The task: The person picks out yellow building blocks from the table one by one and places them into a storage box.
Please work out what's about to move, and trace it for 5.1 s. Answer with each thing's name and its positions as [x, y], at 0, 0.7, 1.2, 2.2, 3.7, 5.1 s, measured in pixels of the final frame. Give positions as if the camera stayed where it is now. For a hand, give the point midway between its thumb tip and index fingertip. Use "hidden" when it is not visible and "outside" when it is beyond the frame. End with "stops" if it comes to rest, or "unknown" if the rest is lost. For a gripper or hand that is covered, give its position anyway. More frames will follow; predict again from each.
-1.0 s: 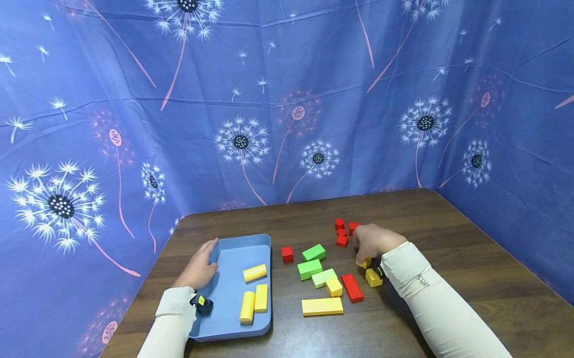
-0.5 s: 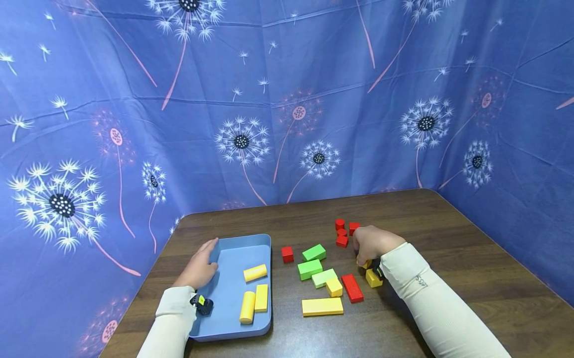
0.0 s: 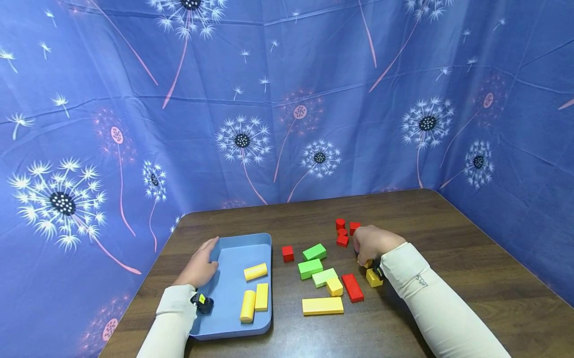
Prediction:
small yellow cube block: [365, 264] [362, 258] [355, 251] [332, 248] [285, 262] [254, 276]
right hand: [369, 261] [367, 254] [365, 251] [335, 254] [289, 269] [255, 281]

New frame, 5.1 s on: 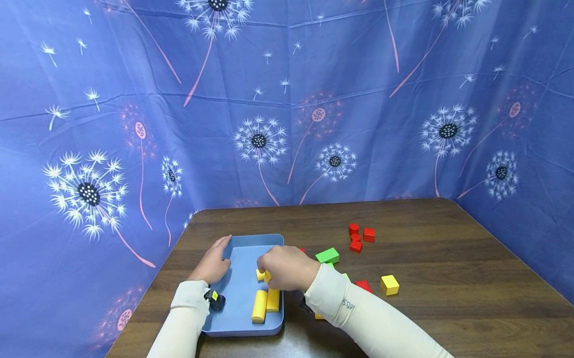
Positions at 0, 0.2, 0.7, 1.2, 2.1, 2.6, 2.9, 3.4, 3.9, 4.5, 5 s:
yellow cylinder block: [261, 274] [261, 274] [261, 274] [261, 272] [262, 261] [261, 246] stops
right hand: [270, 282] [270, 284] [271, 285] [272, 281] [275, 281] [278, 283] [277, 285] [274, 286] [281, 278] [300, 283] [310, 295]

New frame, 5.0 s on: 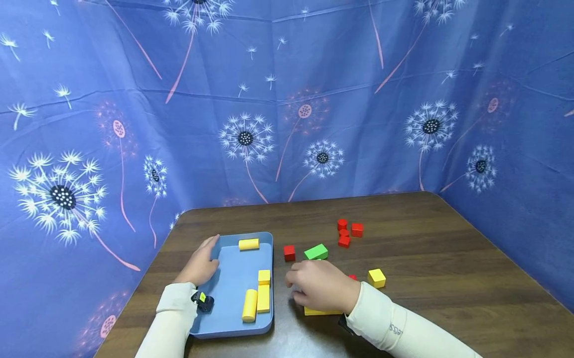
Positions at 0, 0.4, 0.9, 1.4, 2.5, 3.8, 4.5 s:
long flat yellow block: [321, 311] [321, 311] [311, 308] [311, 308] [309, 309] [299, 304] [292, 299]
right hand: [299, 292] [306, 303] [310, 317] [316, 314] [316, 313] [309, 311] [302, 305]

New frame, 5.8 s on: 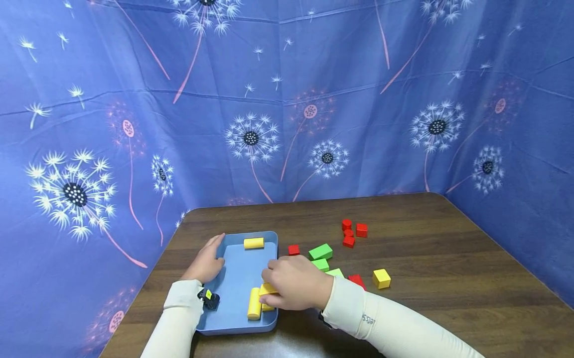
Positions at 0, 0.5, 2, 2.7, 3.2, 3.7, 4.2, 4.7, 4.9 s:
long flat yellow block: [269, 289] [256, 288] [241, 286] [244, 291] [245, 291] [245, 291] [245, 289] [245, 289] [252, 281]
right hand: [273, 298] [259, 296] [245, 289] [249, 290] [252, 293] [252, 292] [251, 291] [253, 291] [255, 288]

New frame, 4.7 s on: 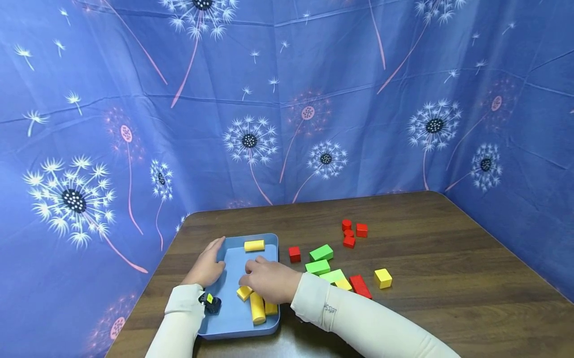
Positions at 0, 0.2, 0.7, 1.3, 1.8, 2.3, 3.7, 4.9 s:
right hand: [253, 293] [256, 290] [267, 290] [286, 286] [296, 294] [311, 293] [343, 296] [348, 294]

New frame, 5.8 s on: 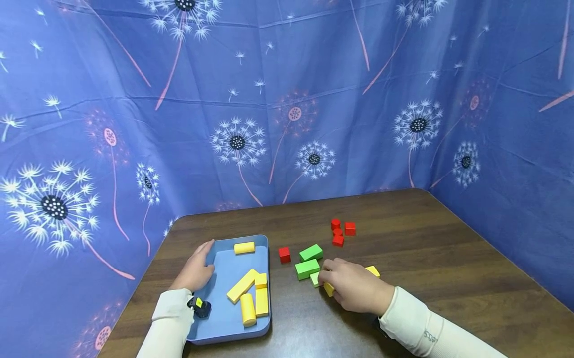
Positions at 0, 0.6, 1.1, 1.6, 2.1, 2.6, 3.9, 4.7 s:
short yellow rectangular block: [329, 289] [327, 290] [318, 288] [303, 288] [285, 292] [273, 296] [250, 302] [240, 311]
right hand: [336, 291] [334, 289] [323, 287] [309, 290] [287, 296] [274, 299] [251, 308] [241, 314]

